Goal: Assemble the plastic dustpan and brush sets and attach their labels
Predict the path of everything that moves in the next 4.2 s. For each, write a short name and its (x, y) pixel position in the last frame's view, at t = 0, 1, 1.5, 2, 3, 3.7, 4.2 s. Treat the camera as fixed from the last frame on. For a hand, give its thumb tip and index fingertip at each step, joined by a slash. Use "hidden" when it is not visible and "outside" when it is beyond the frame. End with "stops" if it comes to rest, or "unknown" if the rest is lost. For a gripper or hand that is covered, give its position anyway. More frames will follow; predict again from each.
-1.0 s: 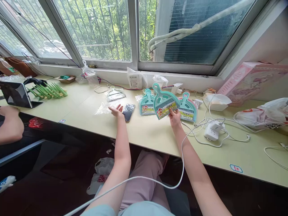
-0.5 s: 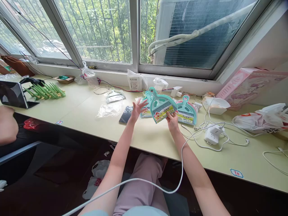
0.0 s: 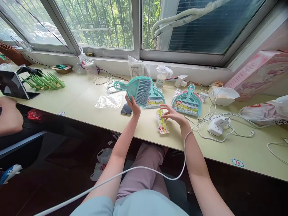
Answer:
teal plastic dustpan: (164, 98) (162, 104) (151, 97) (132, 91) (164, 101) stops
teal hand brush: (165, 98) (166, 103) (171, 101) (188, 102) (166, 99) (164, 102) (164, 104)
right hand: (162, 115)/(160, 106) (159, 110)/(165, 99) (170, 103)/(172, 98) (190, 99)/(187, 100) (165, 105)/(164, 104) (169, 102)/(169, 99) (169, 102)/(170, 101)

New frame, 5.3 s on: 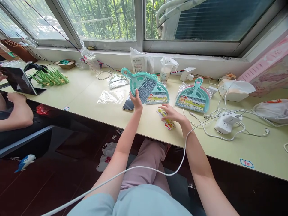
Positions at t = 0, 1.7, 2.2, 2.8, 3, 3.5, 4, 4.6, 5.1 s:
teal plastic dustpan: (142, 85) (162, 89) (168, 89) (165, 93) (164, 94) (158, 95) (158, 95) (167, 90) (171, 90)
teal hand brush: (142, 86) (161, 90) (167, 90) (165, 93) (163, 94) (158, 95) (158, 95) (167, 90) (170, 90)
yellow printed label card: (166, 119) (166, 98) (170, 98) (167, 100) (166, 101) (163, 102) (164, 102) (172, 98) (177, 96)
clear plastic bag: (111, 97) (111, 97) (111, 97) (97, 97) (95, 98) (114, 81) (137, 76) (159, 65) (165, 67)
left hand: (136, 89)/(133, 88) (160, 97)/(155, 94) (130, 90)/(126, 86) (105, 98)/(106, 100) (107, 100)/(106, 99) (119, 88)/(124, 89) (135, 84)/(141, 85) (152, 87)/(156, 89) (157, 90)/(159, 92)
right hand: (161, 120)/(158, 109) (164, 100)/(167, 104) (170, 99)/(171, 98) (168, 99)/(169, 99) (167, 100)/(168, 100) (164, 102)/(164, 100) (164, 101)/(165, 101) (169, 99)/(170, 99) (174, 97)/(174, 97)

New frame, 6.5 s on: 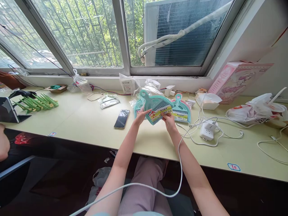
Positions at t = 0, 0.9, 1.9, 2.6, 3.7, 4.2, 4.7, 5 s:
teal plastic dustpan: (156, 106) (152, 104) (159, 117) (154, 105) (155, 109) (159, 106) (152, 113) (158, 107)
teal hand brush: (156, 106) (152, 105) (159, 118) (154, 106) (154, 109) (159, 106) (152, 113) (158, 107)
yellow printed label card: (160, 113) (153, 114) (156, 125) (154, 114) (156, 115) (161, 113) (155, 120) (160, 113)
clear plastic bag: hidden (152, 89) (165, 100) (153, 89) (147, 91) (150, 95) (146, 104) (152, 99)
right hand: (161, 112)/(162, 112) (178, 109)/(168, 106) (173, 108)/(172, 105) (159, 116)/(160, 109) (157, 114)/(158, 113) (163, 112)/(163, 113) (157, 118)/(158, 115) (161, 113)/(162, 112)

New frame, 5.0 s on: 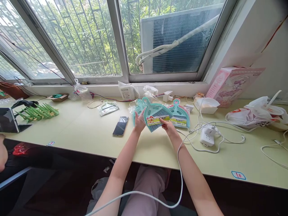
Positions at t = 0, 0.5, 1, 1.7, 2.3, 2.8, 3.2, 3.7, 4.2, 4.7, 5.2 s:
teal plastic dustpan: (156, 113) (159, 113) (153, 111) (155, 113) (157, 112) (159, 109) (158, 110) (159, 110) (159, 111) stops
yellow printed label card: (158, 119) (161, 118) (154, 114) (158, 118) (159, 119) (162, 117) (161, 118) (161, 118) (161, 119) (164, 117) (163, 118)
clear plastic bag: (150, 106) (156, 105) (151, 105) (153, 109) (155, 111) (159, 109) (158, 110) (159, 110) (159, 111) stops
left hand: (138, 110)/(148, 108) (155, 118)/(153, 111) (148, 115)/(146, 108) (152, 118)/(149, 111) (153, 120)/(151, 111) (152, 117)/(153, 112) (153, 118)/(153, 112) (154, 121)/(152, 112) (155, 122)/(153, 112) (160, 124)/(161, 118) (158, 120)/(157, 116)
right hand: (159, 119)/(161, 119) (162, 116)/(164, 116) (158, 117)/(160, 118) (158, 118)/(162, 118) (160, 118)/(162, 117) (162, 117)/(165, 114) (161, 118)/(163, 116) (161, 118)/(163, 116) (161, 118)/(164, 116) (164, 116)/(167, 114) (163, 117)/(167, 114)

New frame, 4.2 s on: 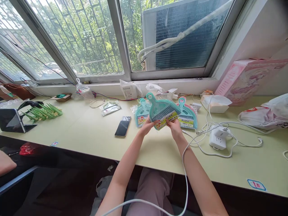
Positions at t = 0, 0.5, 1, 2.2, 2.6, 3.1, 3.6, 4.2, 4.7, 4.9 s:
teal plastic dustpan: (163, 111) (166, 110) (165, 111) (153, 112) (154, 115) (156, 113) (165, 109) (174, 113) (184, 117) (182, 116)
teal hand brush: (163, 112) (165, 111) (165, 111) (153, 112) (154, 115) (156, 113) (165, 110) (173, 114) (184, 119) (182, 117)
yellow printed label card: (166, 120) (169, 117) (168, 118) (154, 119) (156, 120) (157, 121) (163, 118) (172, 124) (184, 130) (181, 126)
clear plastic bag: (163, 111) (166, 110) (165, 111) (153, 113) (154, 116) (156, 114) (165, 111) (173, 114) (184, 119) (182, 117)
left hand: (159, 123)/(157, 112) (165, 126)/(166, 119) (163, 121)/(162, 116) (147, 118)/(144, 115) (150, 122)/(149, 116) (152, 124)/(148, 110) (158, 127)/(149, 107) (163, 120)/(162, 118) (174, 126)/(172, 126) (172, 122)/(169, 121)
right hand: (166, 118)/(168, 116) (169, 117)/(173, 114) (168, 118)/(172, 114) (166, 118)/(165, 119) (165, 118)/(165, 120) (167, 117)/(166, 118) (172, 116)/(174, 116) (184, 124)/(183, 119) (194, 128)/(197, 127) (191, 124)/(193, 122)

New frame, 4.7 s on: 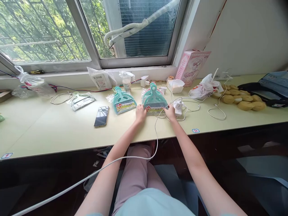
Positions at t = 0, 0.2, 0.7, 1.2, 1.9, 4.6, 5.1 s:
teal plastic dustpan: (154, 99) (153, 98) (153, 93) (151, 88) (149, 93) stops
teal hand brush: (154, 100) (153, 99) (152, 94) (151, 89) (149, 94) stops
yellow printed label card: (155, 109) (153, 107) (152, 101) (151, 95) (148, 101) stops
clear plastic bag: (154, 100) (153, 99) (152, 94) (151, 89) (149, 93) stops
bagged light green dustpan set: (81, 101) (81, 101) (81, 101) (81, 101) (81, 101) (78, 116) (119, 93)
left hand: (147, 108)/(146, 108) (146, 105)/(143, 104) (147, 99)/(144, 95) (144, 94)/(140, 91) (114, 105)/(110, 97) (68, 117)/(68, 116) (110, 100)/(109, 95)
right hand: (162, 106)/(164, 106) (160, 104)/(161, 102) (160, 99)/(162, 94) (157, 90)/(158, 91) (141, 103)/(139, 97) (133, 109)/(129, 112) (130, 111)/(126, 105)

